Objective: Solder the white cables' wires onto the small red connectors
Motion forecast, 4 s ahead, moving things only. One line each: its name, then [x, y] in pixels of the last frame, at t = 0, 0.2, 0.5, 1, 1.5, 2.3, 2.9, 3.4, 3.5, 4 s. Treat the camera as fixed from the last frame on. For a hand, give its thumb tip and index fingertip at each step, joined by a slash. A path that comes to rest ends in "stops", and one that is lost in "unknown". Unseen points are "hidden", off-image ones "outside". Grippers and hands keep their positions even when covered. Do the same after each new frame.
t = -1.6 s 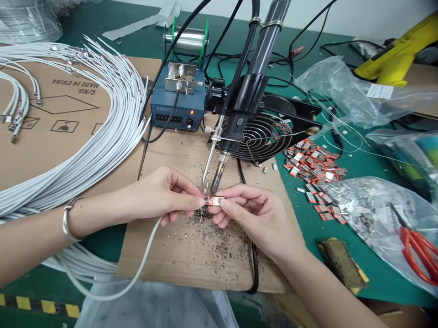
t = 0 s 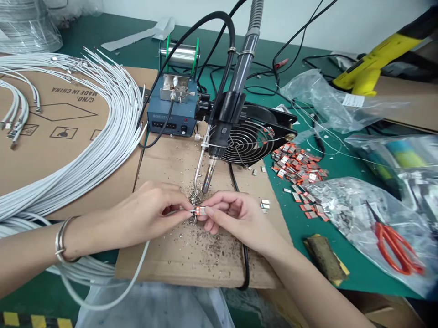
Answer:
white cable: [137, 272] [137, 273] [138, 275] [139, 276] [140, 270] [140, 269] [140, 269] [141, 269] [140, 272] outside
small red connector: [202, 210] [199, 213] [200, 218] [203, 213] [204, 202] [208, 203] [206, 202] [203, 203] [204, 205] [227, 271]
left hand: [191, 212]/[194, 217] [192, 213]/[197, 216] [194, 215]/[197, 219] [195, 212]/[196, 217] [192, 204]/[193, 210] [192, 205]/[195, 209] [191, 204]/[196, 208] [189, 205]/[193, 208] [189, 206]/[192, 210] [205, 270]/[202, 270]
right hand: [201, 209]/[199, 210] [207, 212]/[196, 210] [207, 221]/[193, 210] [203, 213]/[199, 213] [201, 205]/[203, 200] [206, 207]/[208, 201] [204, 207]/[206, 201] [203, 208]/[204, 202] [204, 210]/[205, 204] [228, 277]/[230, 267]

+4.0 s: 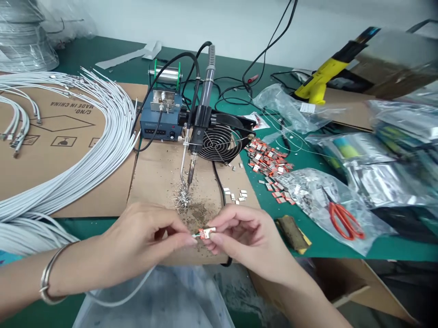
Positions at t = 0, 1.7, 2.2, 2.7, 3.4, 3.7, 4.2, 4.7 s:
white cable: hidden hidden [118, 169] [25, 168] [63, 210] [57, 210] [43, 217] [47, 216]
left hand: [191, 235]/[190, 239] [89, 187]/[86, 181] [96, 190]/[85, 194] [86, 210]/[98, 229] [150, 262]/[148, 267] [138, 259]/[142, 271] [127, 264]/[127, 284] [130, 263]/[142, 266]
right hand: [208, 238]/[209, 230] [263, 298]/[245, 275] [325, 285]/[315, 268] [294, 273]/[289, 261] [154, 258]/[149, 262] [152, 260]/[144, 267] [145, 273]/[126, 287] [145, 276]/[136, 269]

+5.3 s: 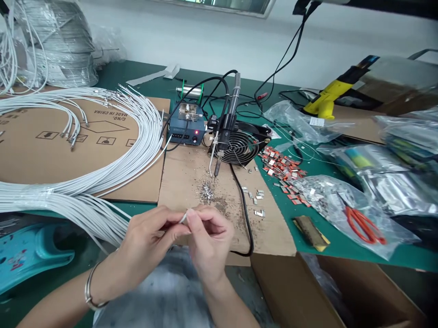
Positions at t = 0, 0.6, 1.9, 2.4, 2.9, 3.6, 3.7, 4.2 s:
white cable: [123, 184] [123, 181] [121, 182] [140, 177] [136, 177] [155, 168] [154, 168] [145, 175]
small red connector: hidden hidden hidden hidden hidden [307, 209] [303, 209] [298, 194]
left hand: [183, 223]/[188, 223] [181, 222]/[186, 227] [182, 218]/[180, 233] [192, 220]/[199, 223] [209, 198]/[206, 207] [212, 189]/[201, 196] [211, 189]/[201, 196] [210, 186]/[203, 193]
right hand: [191, 211]/[190, 225] [185, 214]/[188, 220] [186, 215]/[188, 217] [305, 193]/[307, 196] [299, 200]/[304, 207] [315, 212]/[311, 212] [313, 211]/[308, 212] [296, 197]/[297, 201]

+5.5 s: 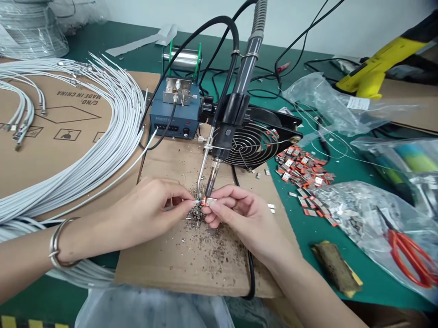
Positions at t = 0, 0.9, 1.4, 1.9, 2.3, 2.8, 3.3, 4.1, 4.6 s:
left hand: [194, 204]/[195, 215] [194, 204]/[197, 212] [193, 203]/[197, 211] [193, 201]/[194, 209] [193, 202]/[197, 207] [192, 201]/[194, 208] [185, 203]/[178, 208] [188, 200]/[181, 203] [190, 202]/[183, 204]

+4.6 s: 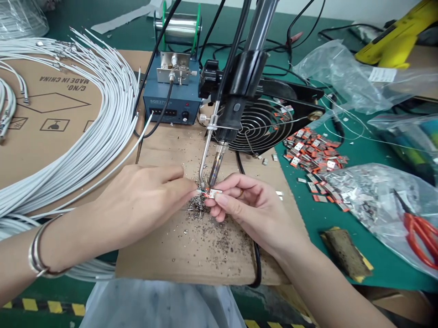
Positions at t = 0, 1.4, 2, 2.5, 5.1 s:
white cable: [94, 187] [86, 190] [76, 207] [103, 179] [84, 192]
small red connector: [214, 193] [218, 216] [230, 268] [207, 283] [215, 262]
dirty brown sponge: [345, 253] [345, 253] [345, 253] [345, 248] [376, 267]
left hand: [191, 193]/[184, 195] [188, 215]/[185, 218] [185, 274]/[201, 260] [181, 284]/[194, 281] [186, 263]/[198, 267]
right hand: [214, 197]/[216, 193] [216, 220]/[219, 217] [238, 290]/[229, 263] [341, 247]/[359, 246] unknown

